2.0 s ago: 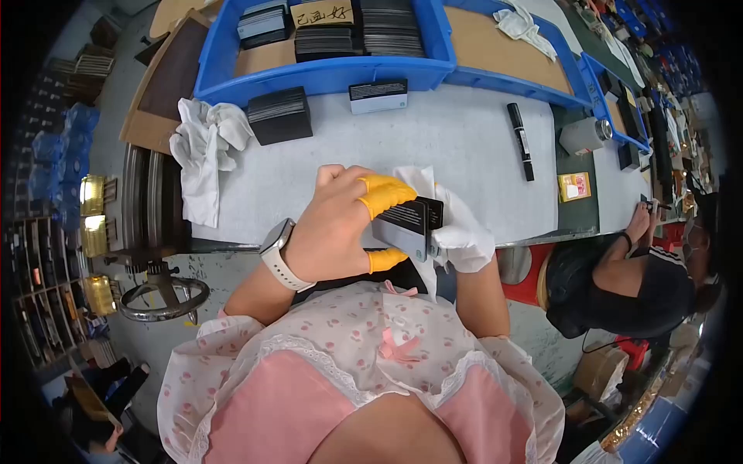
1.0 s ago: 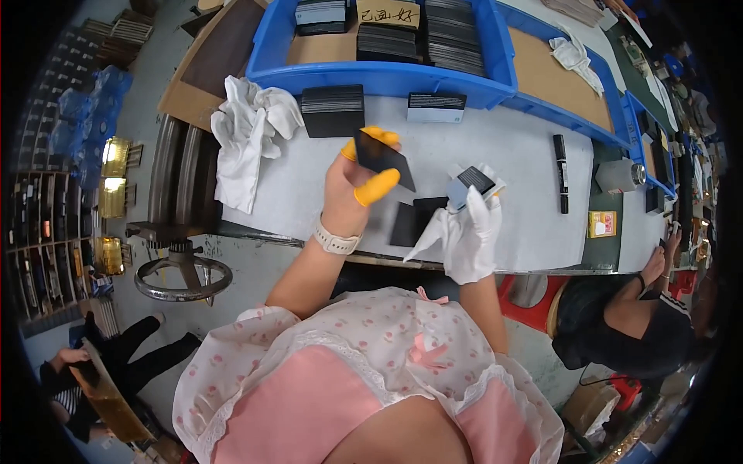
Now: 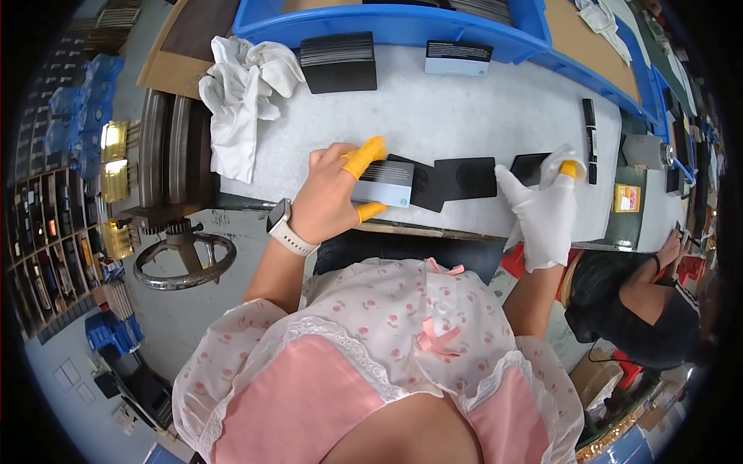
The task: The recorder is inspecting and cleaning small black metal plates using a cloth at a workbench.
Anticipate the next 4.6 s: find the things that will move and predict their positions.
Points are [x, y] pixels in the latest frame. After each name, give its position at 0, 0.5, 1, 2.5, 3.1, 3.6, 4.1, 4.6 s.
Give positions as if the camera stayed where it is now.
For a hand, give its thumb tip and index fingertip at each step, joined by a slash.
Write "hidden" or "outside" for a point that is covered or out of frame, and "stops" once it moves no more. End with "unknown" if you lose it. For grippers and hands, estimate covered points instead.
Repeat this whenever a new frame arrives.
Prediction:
white cleaning cloth: [555, 168] [515, 165] [510, 171] [470, 155] [535, 154] [543, 138] [547, 174] [511, 216]
small stack of black and blue plates: [531, 168] [489, 168] [484, 175] [444, 183] [530, 118] [542, 109] [557, 80] [557, 80]
black metal plate with emblem: [424, 186] [424, 186] [424, 186] [424, 186] [424, 186] [424, 186] [424, 186] [495, 181]
black plate with blue-striped back: [382, 183] [377, 182] [353, 179] [351, 172] [351, 170] [351, 172] [392, 165] [446, 171]
left hand: [371, 196]/[374, 136] [368, 198]/[373, 141] [356, 196]/[347, 129] [350, 183]/[338, 125] [350, 182]/[334, 122] [350, 183]/[332, 123] [388, 184]/[382, 122] [430, 190]/[433, 124]
right hand: [497, 165]/[545, 153] [456, 169]/[509, 143] [453, 193]/[502, 182] [436, 189]/[478, 168] [510, 108]/[550, 101] [523, 91]/[571, 95] [561, 99]/[582, 113] [525, 156]/[532, 138]

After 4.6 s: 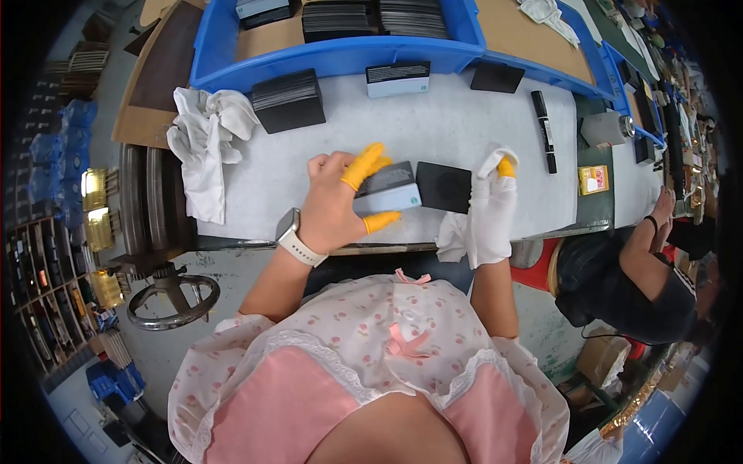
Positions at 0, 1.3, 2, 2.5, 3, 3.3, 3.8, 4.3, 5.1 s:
white cleaning cloth: [467, 218] [491, 224] [473, 234] [485, 230] [482, 234] [496, 219] [499, 198] [513, 144] [461, 193]
black metal plate with emblem: [445, 188] [436, 202] [435, 205] [434, 212] [439, 229] [440, 231] [474, 140] [484, 113] [495, 78]
black plate with blue-striped back: [387, 189] [395, 172] [395, 172] [395, 172] [395, 172] [395, 172] [395, 172] [384, 172] [398, 187]
left hand: [383, 208]/[374, 147] [406, 225]/[400, 173] [402, 231]/[394, 176] [400, 240]/[394, 185] [403, 252]/[403, 198] [404, 256]/[406, 201] [389, 211]/[375, 143] [361, 197]/[348, 144] [379, 211]/[370, 165]
right hand: [470, 159]/[477, 140] [473, 173]/[502, 161] [480, 182]/[497, 169] [503, 181]/[499, 172] [498, 172]/[484, 171] [497, 174]/[518, 151] [495, 139]/[512, 119] [522, 91]/[536, 82] [462, 131]/[477, 118]

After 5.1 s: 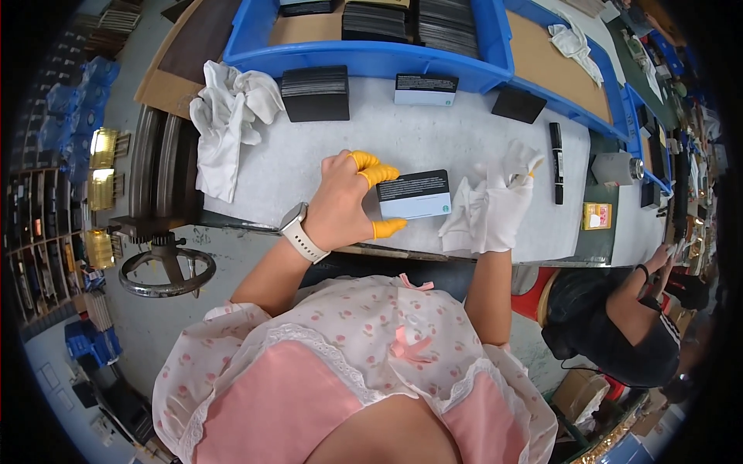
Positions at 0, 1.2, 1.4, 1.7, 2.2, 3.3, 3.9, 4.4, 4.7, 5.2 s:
white cleaning cloth: [469, 211] [468, 214] [468, 214] [469, 214] [487, 214] [499, 226] [439, 261] [489, 227] [464, 212] [490, 224]
black plate with blue-striped back: [413, 195] [403, 193] [402, 194] [411, 196] [435, 226] [436, 230] [453, 226] [437, 247] [426, 247] [444, 237]
left hand: [388, 216]/[387, 170] [376, 205]/[376, 164] [376, 207]/[373, 166] [384, 211]/[380, 164] [400, 239]/[401, 175] [403, 248]/[392, 174] [427, 266]/[424, 189] [414, 267]/[420, 176] [409, 260]/[405, 169] [404, 259]/[399, 176]
right hand: [480, 152]/[495, 142] [481, 165]/[509, 148] [481, 164]/[509, 148] [478, 166]/[511, 148] [498, 162]/[506, 149] [496, 201]/[516, 184] [413, 228]/[433, 199] [457, 208]/[495, 176] [444, 197]/[454, 178] [485, 191]/[494, 169]

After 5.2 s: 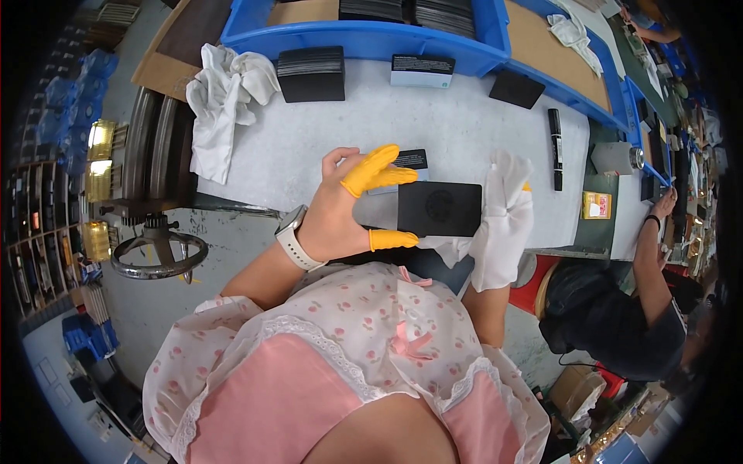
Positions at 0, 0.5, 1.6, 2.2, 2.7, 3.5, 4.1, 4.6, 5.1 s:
white cleaning cloth: [488, 203] [492, 190] [486, 193] [476, 210] [510, 150] [469, 209] [483, 207] [437, 226] [487, 207]
black plate with blue-striped back: [439, 209] [437, 205] [436, 200] [464, 155] [485, 125] [512, 88] stops
black plate with blue-striped back: [401, 165] [401, 165] [401, 165] [401, 165] [396, 168] [418, 179] [424, 185] [441, 177] [425, 208]
left hand: [398, 237]/[393, 149] [391, 240]/[380, 136] [393, 229]/[394, 139] [388, 196]/[371, 122] [365, 192]/[352, 137] [388, 212]/[380, 164] [389, 216]/[386, 165] [417, 225]/[412, 157] [400, 240]/[412, 150]
right hand: [482, 168]/[491, 147] [470, 167]/[488, 147] [471, 169]/[483, 146] [480, 157]/[501, 137] [535, 108]/[552, 107] [473, 162]/[490, 152] [445, 202]/[460, 186] [404, 193]/[420, 174] [500, 162]/[513, 156]

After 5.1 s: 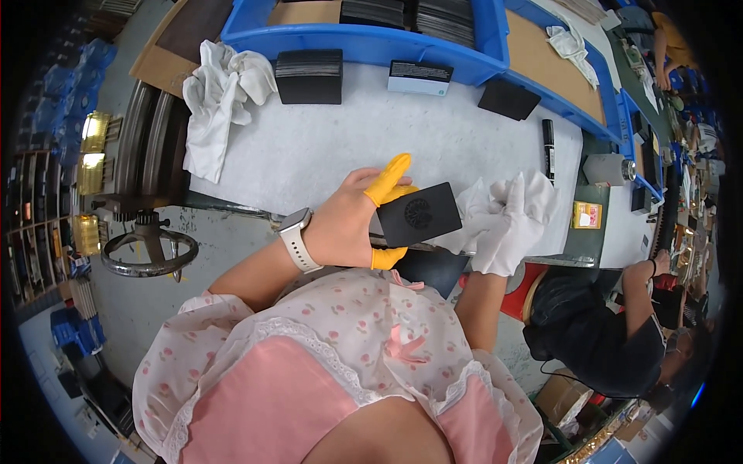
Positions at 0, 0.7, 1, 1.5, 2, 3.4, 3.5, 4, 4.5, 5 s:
white cleaning cloth: [478, 215] [475, 198] [480, 210] [477, 224] [477, 225] [463, 229] [463, 229] [464, 232] [455, 237] [463, 229]
black plate with blue-striped back: [419, 215] [428, 206] [428, 203] [426, 200] [422, 196] [426, 197] [427, 197] [430, 196] [432, 202] [447, 185]
left hand: [391, 245]/[406, 157] [384, 228]/[384, 146] [380, 223]/[387, 166] [381, 221]/[383, 162] [377, 218]/[377, 160] [381, 223]/[380, 163] [381, 225]/[380, 165] [384, 223]/[383, 165] [387, 226]/[387, 168] [396, 207]/[388, 142]
right hand: [492, 171]/[505, 165] [455, 168]/[464, 149] [488, 158]/[487, 148] [511, 173]/[509, 158] [498, 179]/[520, 162] [487, 187]/[499, 165] [488, 190]/[499, 167] [489, 193]/[487, 173] [454, 190]/[503, 166] [464, 177]/[479, 157]

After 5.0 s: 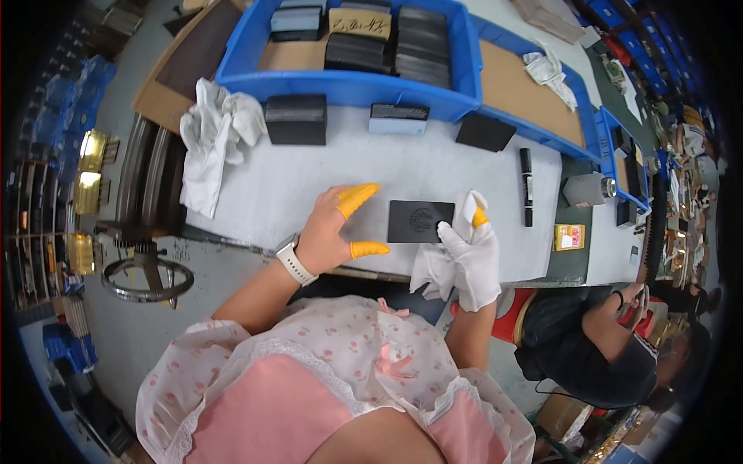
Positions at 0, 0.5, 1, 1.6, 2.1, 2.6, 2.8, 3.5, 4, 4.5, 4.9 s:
white cleaning cloth: [439, 261] [481, 186] [488, 203] [497, 218] [495, 220] [486, 232] [482, 237] [481, 240] [481, 241] [440, 246] [426, 257]
black plate with blue-striped back: [421, 222] [457, 177] [482, 143] stops
thin bunch of black plates: hidden hidden hidden hidden hidden hidden hidden [282, 131] [282, 130] [382, 238] [390, 270]
left hand: [375, 244]/[365, 185] [369, 220]/[360, 181] [354, 203]/[342, 169] [312, 137]/[249, 119] [312, 135]/[246, 129] [313, 133]/[249, 120] [313, 135]/[250, 114] [302, 128]/[245, 108] [303, 128]/[241, 110] [370, 244]/[361, 181] [380, 286]/[396, 232]
right hand: [438, 213]/[453, 193] [489, 146]/[521, 140] [528, 162]/[533, 149] [562, 178]/[525, 146] [560, 181]/[526, 152] [547, 194]/[523, 164] [542, 194]/[522, 169] [541, 201]/[521, 184] [537, 202]/[519, 188] [412, 246]/[460, 200] [400, 274]/[418, 245]

